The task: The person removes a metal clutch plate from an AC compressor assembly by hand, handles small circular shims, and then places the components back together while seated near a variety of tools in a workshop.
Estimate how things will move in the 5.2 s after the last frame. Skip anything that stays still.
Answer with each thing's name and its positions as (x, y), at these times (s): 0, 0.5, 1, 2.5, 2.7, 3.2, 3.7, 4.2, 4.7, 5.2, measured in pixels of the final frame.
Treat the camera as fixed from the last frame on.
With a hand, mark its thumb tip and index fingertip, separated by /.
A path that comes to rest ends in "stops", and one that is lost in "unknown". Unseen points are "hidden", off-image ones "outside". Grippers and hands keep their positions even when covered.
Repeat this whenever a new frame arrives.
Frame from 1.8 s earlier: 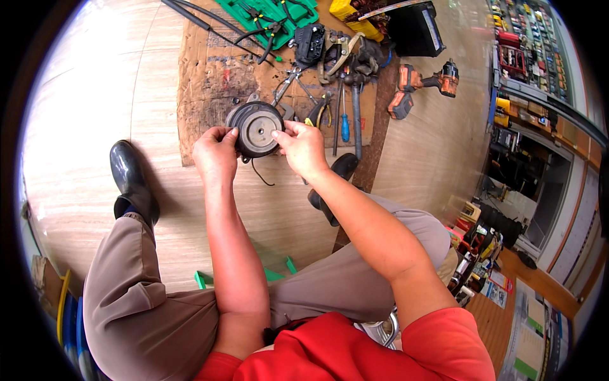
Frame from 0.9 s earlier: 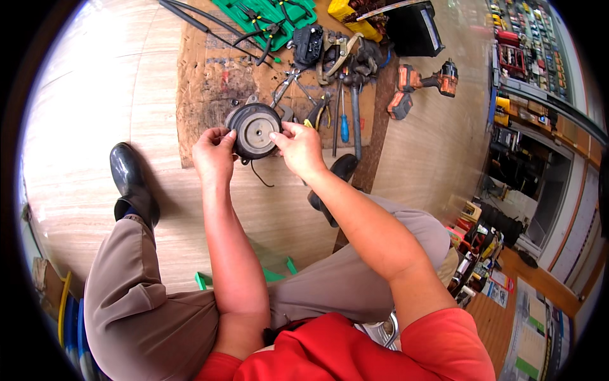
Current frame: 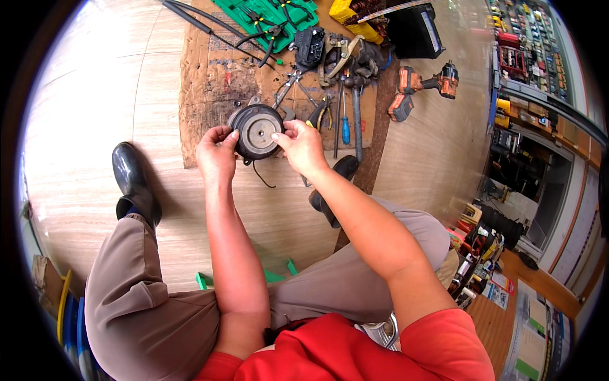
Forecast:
AC compressor with round metal clutch plate: (259, 132) (262, 132) (261, 131) (253, 128) (248, 125) (259, 132) stops
left hand: (235, 132)/(231, 131) (229, 130)/(225, 124) (246, 134)/(234, 122) (236, 125)/(228, 119) (233, 124)/(221, 119) (404, 13)/outside outside (237, 370)/(233, 366) (230, 351)/(229, 347) (224, 347)/(222, 342)
right hand: (274, 136)/(283, 125) (273, 139)/(293, 113) (260, 156)/(278, 108) (246, 152)/(277, 115) (242, 150)/(270, 112) (289, 137)/(295, 135) (297, 149)/(296, 152) (295, 141)/(295, 142) (289, 138)/(292, 139) (272, 124)/(275, 121)

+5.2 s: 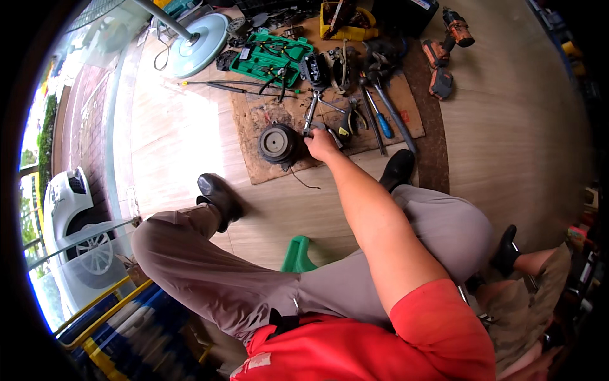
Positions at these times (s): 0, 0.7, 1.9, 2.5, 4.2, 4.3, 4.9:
left hand: (263, 330)/(266, 328) (257, 323)/(261, 320) (206, 151)/(209, 121) (206, 143)/(207, 113) stops
right hand: (306, 138)/(312, 136) (305, 143)/(312, 141) (294, 107)/(294, 103) (281, 104)/(287, 102) (283, 141)/(283, 135) stops

